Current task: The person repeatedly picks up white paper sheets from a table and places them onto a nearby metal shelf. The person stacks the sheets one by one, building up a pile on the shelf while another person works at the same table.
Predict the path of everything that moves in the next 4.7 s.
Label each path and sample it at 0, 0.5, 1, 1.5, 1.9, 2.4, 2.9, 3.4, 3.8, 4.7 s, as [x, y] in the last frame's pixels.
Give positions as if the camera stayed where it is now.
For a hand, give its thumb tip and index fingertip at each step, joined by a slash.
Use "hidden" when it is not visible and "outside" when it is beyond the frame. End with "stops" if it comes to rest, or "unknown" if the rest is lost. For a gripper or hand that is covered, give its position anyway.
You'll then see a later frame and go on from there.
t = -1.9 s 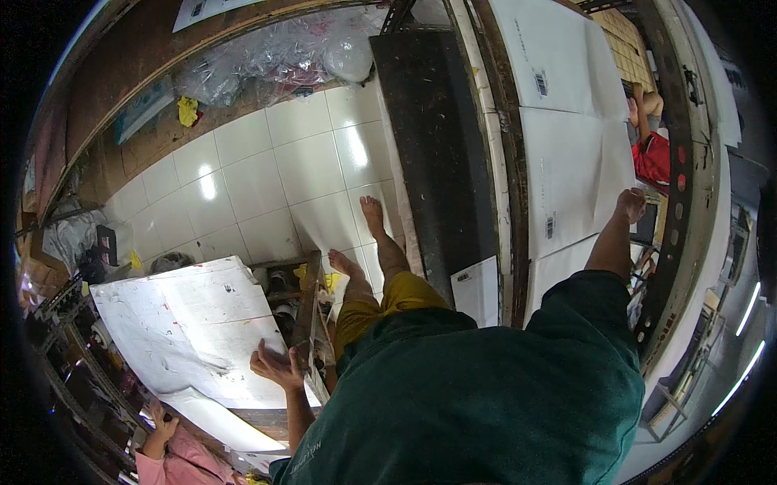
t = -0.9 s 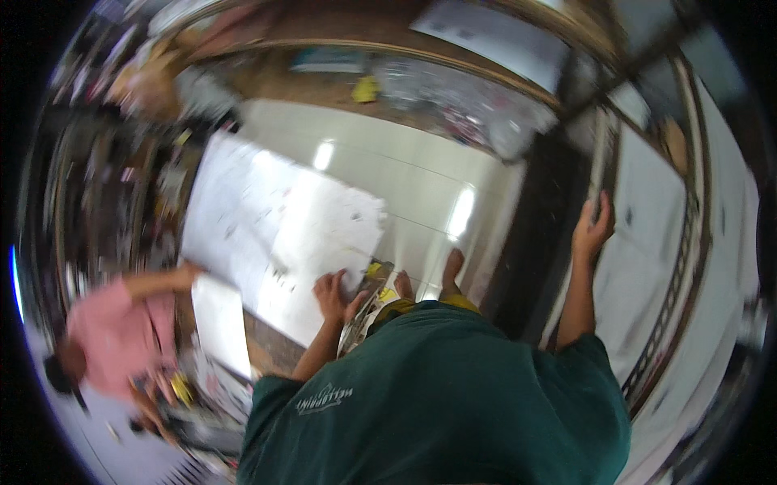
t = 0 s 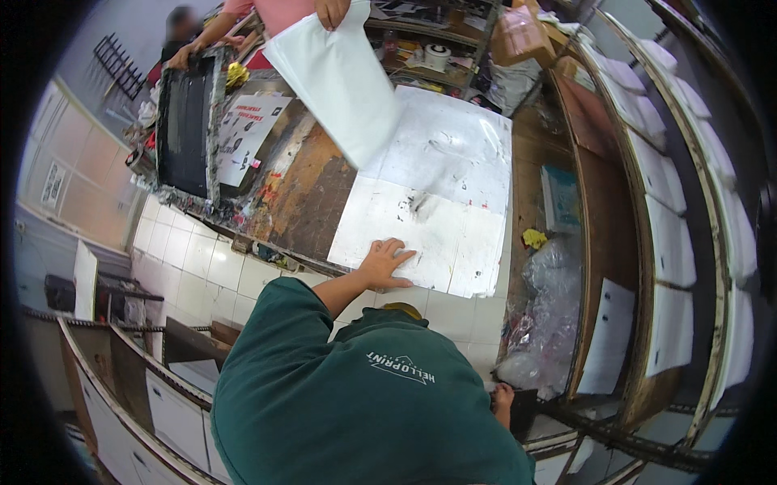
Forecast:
left hand: [409, 285]/[411, 252] [407, 264]/[407, 242] [390, 252]/[385, 228] [390, 253]/[386, 229] [390, 252]/[385, 228] [389, 252]/[384, 228] [394, 243]/[387, 222] [393, 234]/[383, 217] stops
right hand: [497, 384]/[499, 383] [504, 381]/[505, 380] [502, 359]/[507, 354] [496, 368]/[500, 365] [499, 357]/[504, 353] [500, 361]/[506, 359] [494, 373]/[499, 372] [485, 377]/[490, 376] [480, 378]/[487, 376] [487, 373]/[492, 373]

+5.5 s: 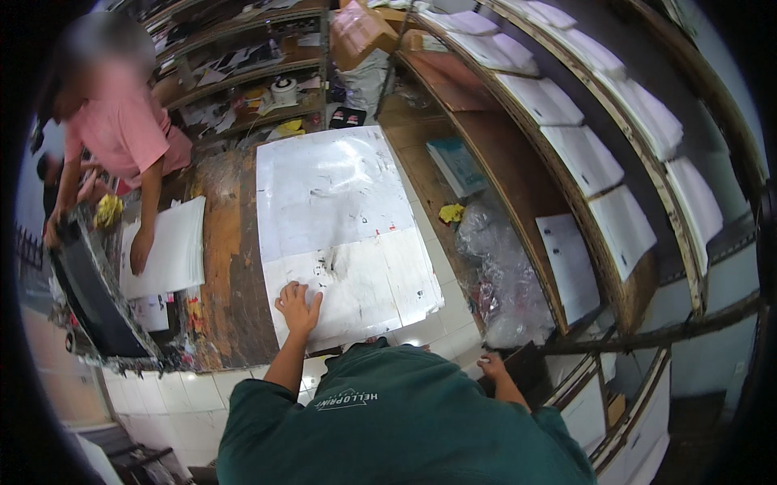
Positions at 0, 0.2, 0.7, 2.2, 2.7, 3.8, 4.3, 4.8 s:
left hand: [319, 298]/[304, 287] [314, 295]/[298, 282] [311, 288]/[288, 271] [325, 299]/[305, 281] [326, 296]/[307, 283] [322, 297]/[305, 288] [312, 294]/[291, 278] [308, 292]/[289, 279]
right hand: [476, 363]/[482, 357] [474, 362]/[481, 356] [477, 374]/[482, 369] [531, 357]/[536, 351] [493, 351]/[495, 347] [486, 357]/[489, 351] [470, 356]/[476, 349] [534, 385]/[541, 386]

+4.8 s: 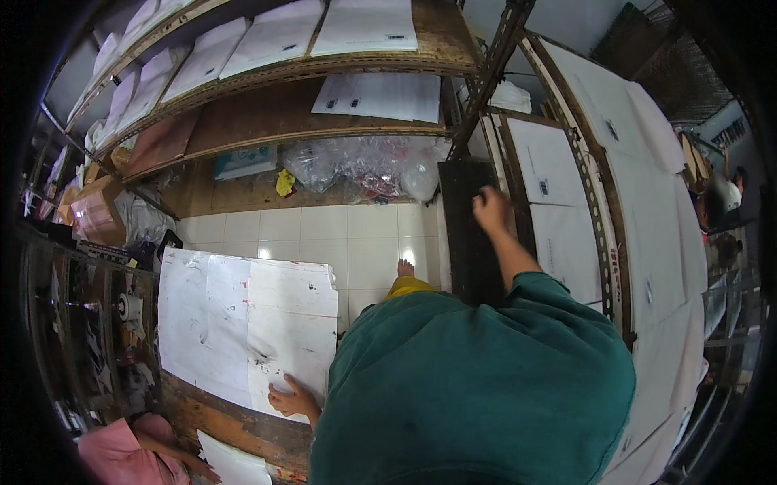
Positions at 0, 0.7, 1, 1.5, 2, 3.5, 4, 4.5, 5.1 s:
left hand: [284, 377]/[270, 386] [284, 374]/[268, 383] [292, 376]/[274, 385] [287, 372]/[269, 386] [285, 371]/[270, 383] [285, 371]/[270, 383] [285, 370]/[271, 382] [286, 370]/[271, 382] [275, 411]/[275, 439]
right hand: [479, 200]/[486, 191] [541, 199]/[548, 188] [532, 189]/[539, 180] [417, 249]/[407, 245] [414, 201]/[412, 194] unknown

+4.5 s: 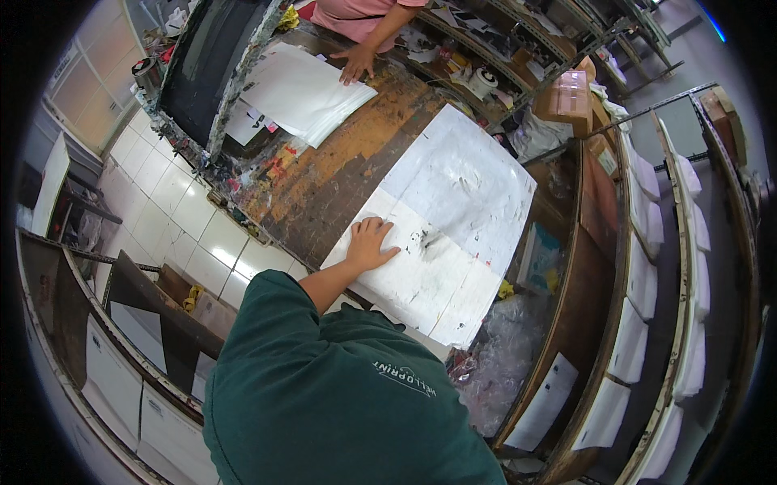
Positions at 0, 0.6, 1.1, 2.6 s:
white sheet with printed barcode: [303, 93] [303, 93] [409, 172] [627, 415]
left hand: [396, 251]/[390, 226] [360, 209]/[334, 188] [412, 229]/[418, 222] [568, 357]/[582, 407]
right hand: [440, 400]/[446, 396] [435, 402]/[442, 399] [447, 376]/[452, 369] outside

